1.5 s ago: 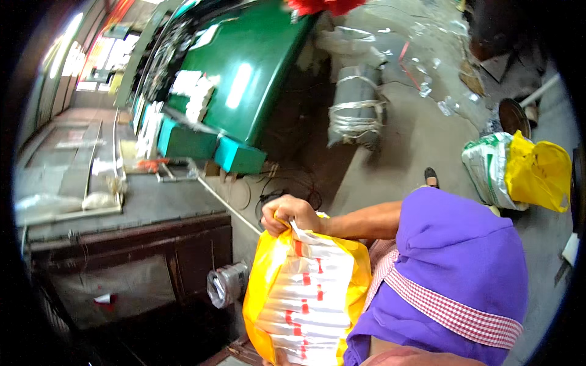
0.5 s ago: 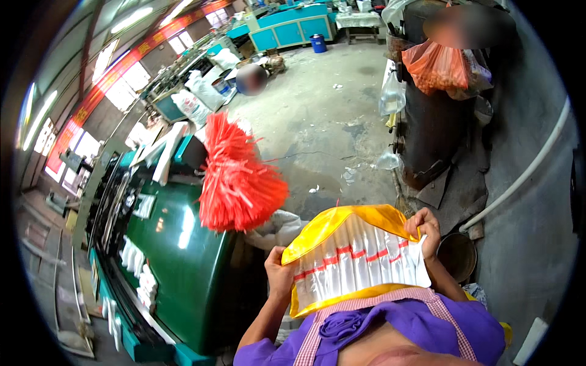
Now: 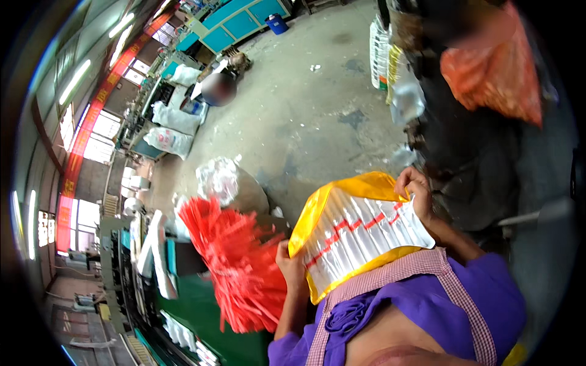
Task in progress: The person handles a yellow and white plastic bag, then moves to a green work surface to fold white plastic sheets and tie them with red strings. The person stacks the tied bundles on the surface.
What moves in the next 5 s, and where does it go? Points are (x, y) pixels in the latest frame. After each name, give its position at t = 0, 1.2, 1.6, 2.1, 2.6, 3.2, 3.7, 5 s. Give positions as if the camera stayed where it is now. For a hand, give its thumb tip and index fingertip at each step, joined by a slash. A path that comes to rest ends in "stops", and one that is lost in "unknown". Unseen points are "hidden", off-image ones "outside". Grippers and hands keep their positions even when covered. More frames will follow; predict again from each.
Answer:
yellow sack filled with white bundles: (355, 233) (286, 0) outside outside outside outside outside hidden
left hand: (303, 246)/(296, 245) (263, 39)/(260, 37) (281, 11)/(279, 10) outside outside outside outside outside
right hand: (409, 185)/(404, 184) (307, 6)/(306, 7) outside outside outside outside outside unknown

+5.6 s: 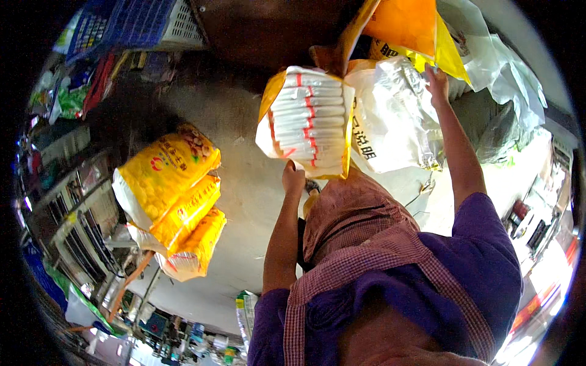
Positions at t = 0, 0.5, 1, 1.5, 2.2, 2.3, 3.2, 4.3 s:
empty yellow and white plastic sack: (401, 26) (397, 21) outside (352, 64) (315, 186) (304, 205) (347, 195) (403, 184)
left hand: (300, 170)/(300, 165) (302, 172)/(300, 171) (273, 201)/(270, 197) (274, 197)/(267, 185) (360, 261)/(355, 259) (365, 252)/(370, 253) (371, 253)/(375, 252) (455, 220)/(449, 203)
right hand: (425, 65)/(434, 65) outside outside unknown

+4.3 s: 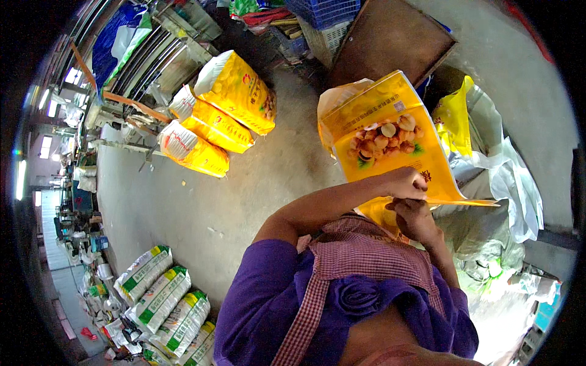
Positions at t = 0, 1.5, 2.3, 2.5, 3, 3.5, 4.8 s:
empty yellow and white plastic sack: (392, 146) (186, 218) (185, 272) (190, 269) (190, 280) (195, 273) (192, 290)
left hand: (425, 198)/(423, 191) (182, 267)/(179, 263) (205, 284)/(201, 283) (208, 283)/(206, 283) (217, 299)/(211, 311) (243, 329)/(240, 329) (218, 305)/(218, 304)
right hand: (399, 214)/(391, 207) (218, 239)/(207, 228) (193, 280)/(189, 271) (199, 277)/(202, 273) (189, 273)/(194, 276) (181, 243)/(183, 246) (172, 290)/(164, 299)

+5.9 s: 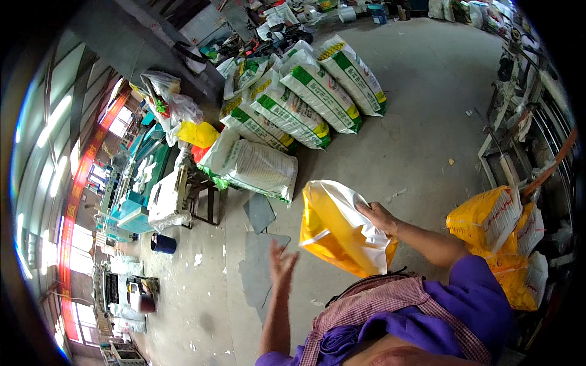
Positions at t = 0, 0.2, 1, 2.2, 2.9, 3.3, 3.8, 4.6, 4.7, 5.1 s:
empty yellow and white plastic sack: (343, 229) (344, 227) (339, 252) (295, 280) (277, 305) (256, 317) (240, 309) (240, 297) (237, 297) (266, 295)
left hand: (297, 254)/(274, 239) (318, 238)/(297, 230) (300, 238)/(298, 223) (262, 291)/(261, 286) (247, 347)/(248, 330) (221, 325)/(219, 315) (234, 341)/(228, 339) (216, 328)/(204, 336) (230, 321)/(222, 324) (268, 351)/(268, 344)
right hand: (352, 213)/(349, 224) (329, 243)/(327, 257) (352, 249)/(351, 241) (298, 282)/(301, 274) (289, 247)/(294, 245) (253, 312)/(253, 304) (229, 283)/(240, 295) (223, 297)/(218, 289) (219, 304)/(216, 296) (260, 248)/(263, 250)

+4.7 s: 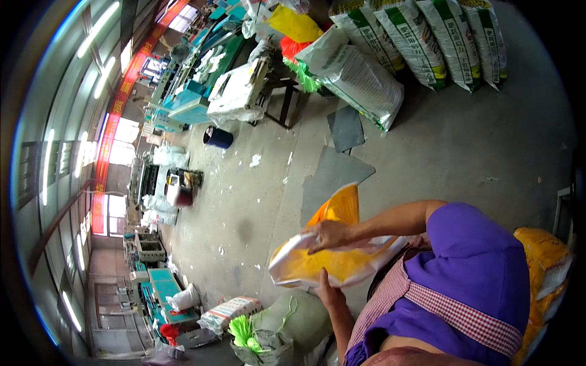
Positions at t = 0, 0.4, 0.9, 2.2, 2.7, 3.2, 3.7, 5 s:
empty yellow and white plastic sack: (331, 245) (362, 247) (356, 260) (322, 266) (337, 266) (296, 261) (350, 270) (217, 290)
left hand: (313, 273)/(295, 269) (340, 315)/(340, 304) (306, 275)/(291, 270) (294, 311)/(288, 311) (304, 277)/(289, 269) (318, 301)/(301, 317) (306, 304)/(292, 295) (232, 311)/(218, 320)
right hand: (310, 253)/(304, 238) (370, 185)/(369, 187) (348, 245)/(343, 240) (364, 257)/(360, 257) (362, 255)/(351, 249) (348, 283)/(340, 280) (356, 231)/(347, 223) (241, 296)/(233, 291)

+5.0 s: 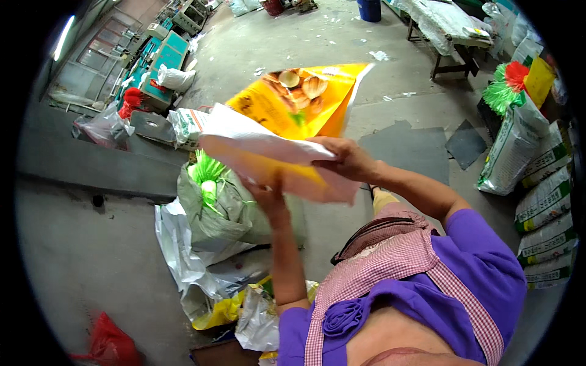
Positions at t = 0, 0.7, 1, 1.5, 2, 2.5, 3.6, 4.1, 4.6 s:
empty yellow and white plastic sack: (288, 128) (278, 109) (234, 84) (236, 95) (220, 104) (203, 55) (187, 51) (198, 72) (186, 66)
left hand: (271, 171)/(238, 163) (243, 108)/(224, 98) (235, 117)/(217, 118) (195, 114)/(192, 107) (186, 153)/(181, 148) (175, 76)/(165, 74) (185, 69)/(184, 70) (176, 90)/(176, 86) (170, 94)/(164, 94)
right hand: (317, 172)/(310, 155) (311, 115)/(299, 102) (276, 101)/(271, 100) (257, 96)/(247, 87) (241, 80)/(245, 89) (218, 70)/(217, 69) (198, 58)/(199, 58) (206, 67)/(202, 67) (193, 55)/(195, 57)

